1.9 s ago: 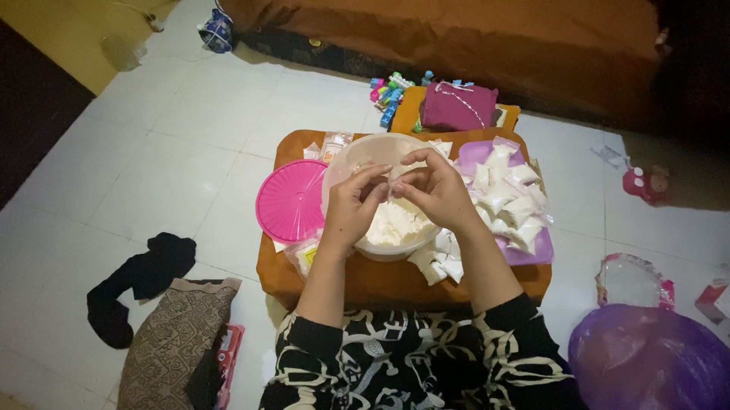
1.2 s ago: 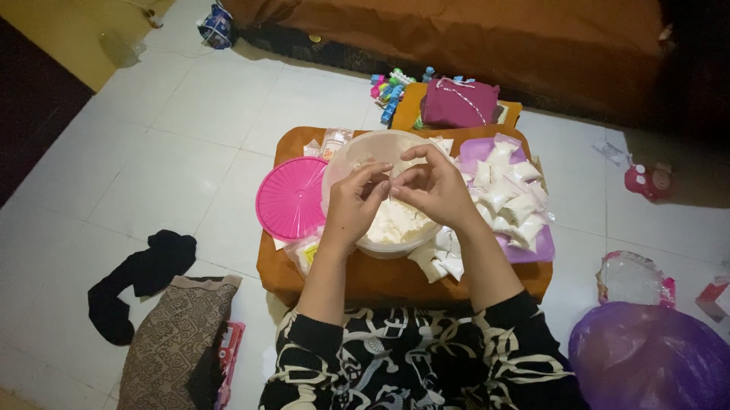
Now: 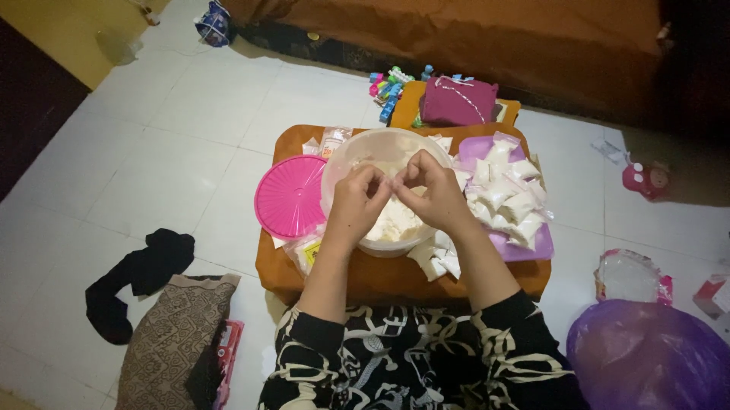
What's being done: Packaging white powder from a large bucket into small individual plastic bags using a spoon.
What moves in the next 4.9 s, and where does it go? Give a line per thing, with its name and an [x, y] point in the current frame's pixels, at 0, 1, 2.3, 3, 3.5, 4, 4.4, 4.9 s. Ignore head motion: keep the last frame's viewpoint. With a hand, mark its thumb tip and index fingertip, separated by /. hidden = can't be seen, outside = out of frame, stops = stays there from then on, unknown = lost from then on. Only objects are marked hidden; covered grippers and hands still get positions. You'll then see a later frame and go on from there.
left hand: [389, 182]/[384, 188] [399, 198]/[394, 154] [370, 169]/[357, 159] [365, 160]/[360, 147] [359, 171]/[347, 152] [403, 194]/[391, 162] [399, 199]/[389, 172] [399, 197]/[389, 170]
right hand: [396, 187]/[412, 179] [416, 196]/[392, 183] [421, 179]/[406, 172] [418, 176]/[407, 176] [419, 174]/[406, 173] [413, 183]/[397, 179] [403, 195]/[393, 187] [407, 190]/[395, 177]

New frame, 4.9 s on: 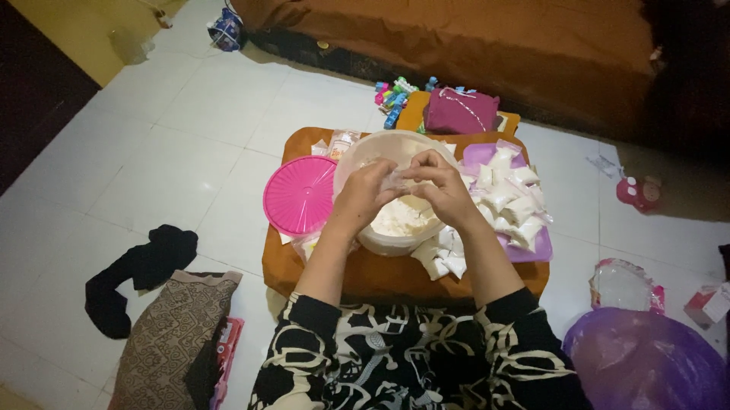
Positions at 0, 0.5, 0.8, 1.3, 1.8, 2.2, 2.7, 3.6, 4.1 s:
small clear plastic bag: [395, 181] [379, 170] [377, 169] [374, 166] [373, 167] [378, 167] [387, 173] stops
metal spoon: hidden hidden hidden hidden [422, 165] [452, 161] [465, 154] [450, 148] [433, 156]
left hand: [405, 197]/[395, 171] [403, 178]/[378, 165] [401, 176]/[377, 163] [403, 176]/[376, 160] [400, 175]/[373, 158] [404, 178]/[378, 160] [403, 190]/[383, 167] stops
right hand: [413, 190]/[401, 177] [438, 192]/[437, 181] [440, 190]/[435, 196] [398, 190]/[403, 190] [435, 150]/[440, 152] [488, 144]/[489, 150] [515, 136]/[512, 140] [499, 126]/[497, 131] [457, 137]/[461, 150]

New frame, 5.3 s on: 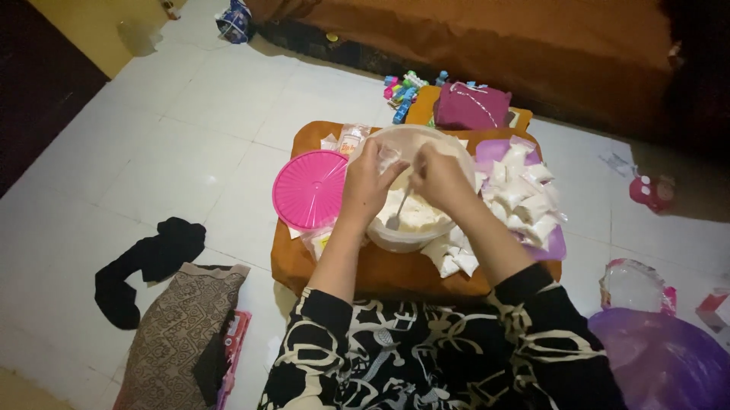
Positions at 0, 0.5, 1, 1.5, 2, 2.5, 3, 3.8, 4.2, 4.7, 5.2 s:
small clear plastic bag: [388, 155] [387, 155] [391, 159] [398, 167] [397, 167] [396, 164] [394, 163] [396, 162] [397, 162] [377, 155] [377, 153]
metal spoon: [405, 196] [402, 197] [453, 154] [462, 145] [428, 172] [420, 178] [420, 176] [436, 171] [446, 164] [425, 159] [403, 175]
left hand: [412, 160]/[386, 153] [414, 162]/[387, 153] [411, 167]/[386, 151] [412, 182]/[394, 164] [415, 176]/[399, 163] [411, 171]/[399, 160] [407, 169]/[396, 156] [402, 169]/[401, 163] [420, 173]/[406, 153] [402, 158]/[379, 148] [404, 159]/[380, 149]
right hand: [416, 178]/[420, 166] [411, 183]/[412, 172] [486, 141]/[485, 135] [503, 134]/[505, 127] [434, 170]/[430, 162] [426, 182]/[418, 188] [429, 179]/[423, 185] [452, 177]/[448, 185] [470, 160]/[470, 165] [433, 151]/[432, 146] [404, 175]/[405, 168]

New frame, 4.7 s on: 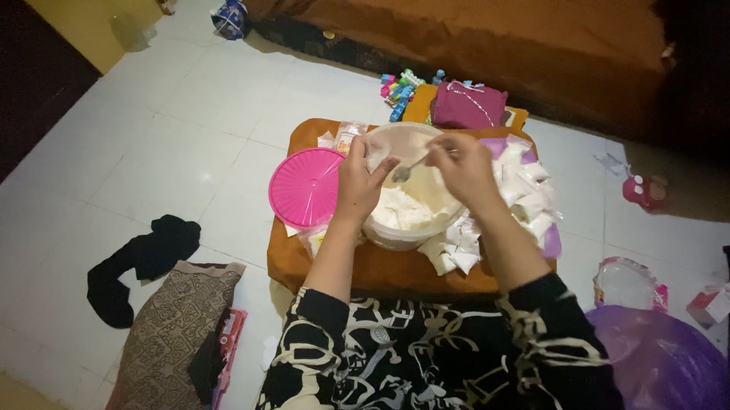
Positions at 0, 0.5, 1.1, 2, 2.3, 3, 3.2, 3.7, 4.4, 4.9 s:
small clear plastic bag: [376, 154] [377, 152] [383, 152] [395, 162] [393, 162] [384, 159] [385, 158] stops
metal spoon: [424, 158] [401, 174] [434, 147] [446, 144] [427, 162] [471, 132] [454, 156] [412, 192] [409, 200] [406, 182]
left hand: [401, 157]/[379, 147] [403, 158]/[379, 148] [407, 159]/[380, 150] [411, 174]/[390, 162] [408, 170]/[389, 160] [407, 165]/[385, 158] [404, 164]/[385, 159] [408, 169]/[388, 162] stops
right hand: [433, 150]/[431, 145] [403, 174]/[404, 167] [465, 130]/[462, 129] [485, 128]/[481, 124] [439, 156]/[438, 158] [507, 134]/[498, 140] [470, 146]/[467, 144] [417, 177]/[418, 176] [419, 182]/[416, 181] [424, 168]/[421, 164]

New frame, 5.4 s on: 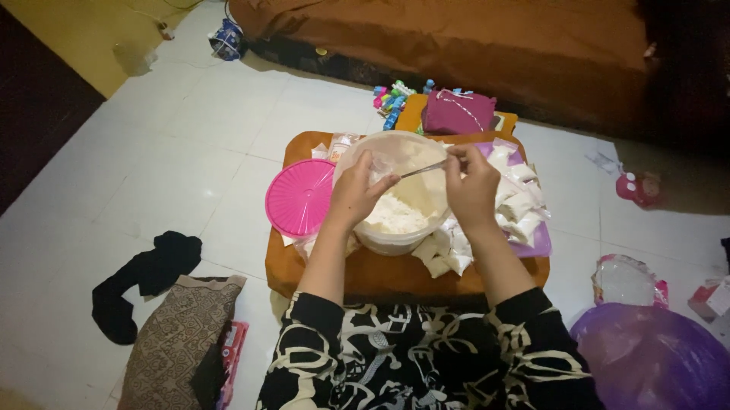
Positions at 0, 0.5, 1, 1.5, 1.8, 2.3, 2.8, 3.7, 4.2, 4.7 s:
metal spoon: [427, 169] [461, 148] [442, 158] [411, 178] [412, 176] [445, 156] [402, 182] [408, 162] [449, 161] [463, 148]
right hand: [452, 158]/[448, 152] [511, 138]/[507, 133] [475, 144]/[474, 139] [423, 176]/[415, 170] [427, 177]/[421, 178] [455, 147]/[453, 144] [409, 179]/[406, 168] [427, 153]/[422, 149] [480, 154]/[474, 150] [505, 142]/[500, 135]

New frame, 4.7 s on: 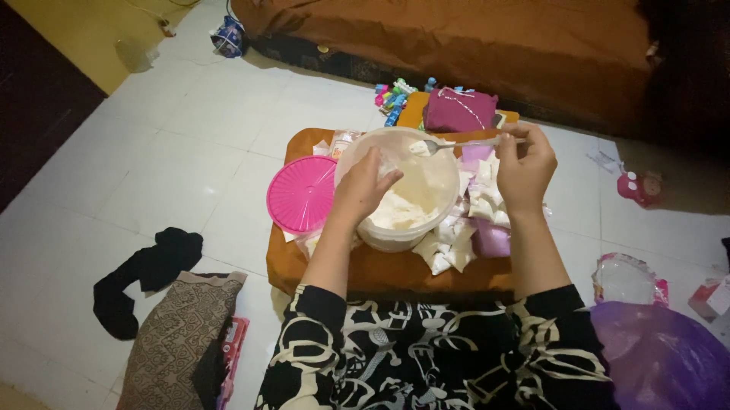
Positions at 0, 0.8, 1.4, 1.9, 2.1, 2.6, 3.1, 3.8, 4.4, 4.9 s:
small clear plastic bag: [387, 164] [386, 167] [378, 154] [374, 153] [374, 153] [374, 152] [379, 160] [387, 168] [383, 171] [381, 149]
metal spoon: [467, 142] [419, 169] [450, 137] [413, 159] [404, 171] [403, 167] [435, 142] [440, 144] [413, 162] [433, 133]
left hand: [399, 173]/[382, 163] [402, 175]/[384, 167] [386, 156]/[381, 153] [387, 153]/[379, 148] [387, 154]/[378, 148] [387, 151]/[376, 148] [398, 164]/[378, 158] [401, 178]/[382, 167] [403, 182]/[382, 163] [385, 155]/[377, 144]
right hand: [509, 137]/[504, 130] [431, 162]/[420, 166] [488, 134]/[478, 126] [422, 155]/[418, 149] [417, 163]/[411, 162] [420, 164]/[415, 153] [475, 129]/[465, 123] [487, 125]/[476, 118] [432, 155]/[416, 152] [483, 132]/[461, 127]

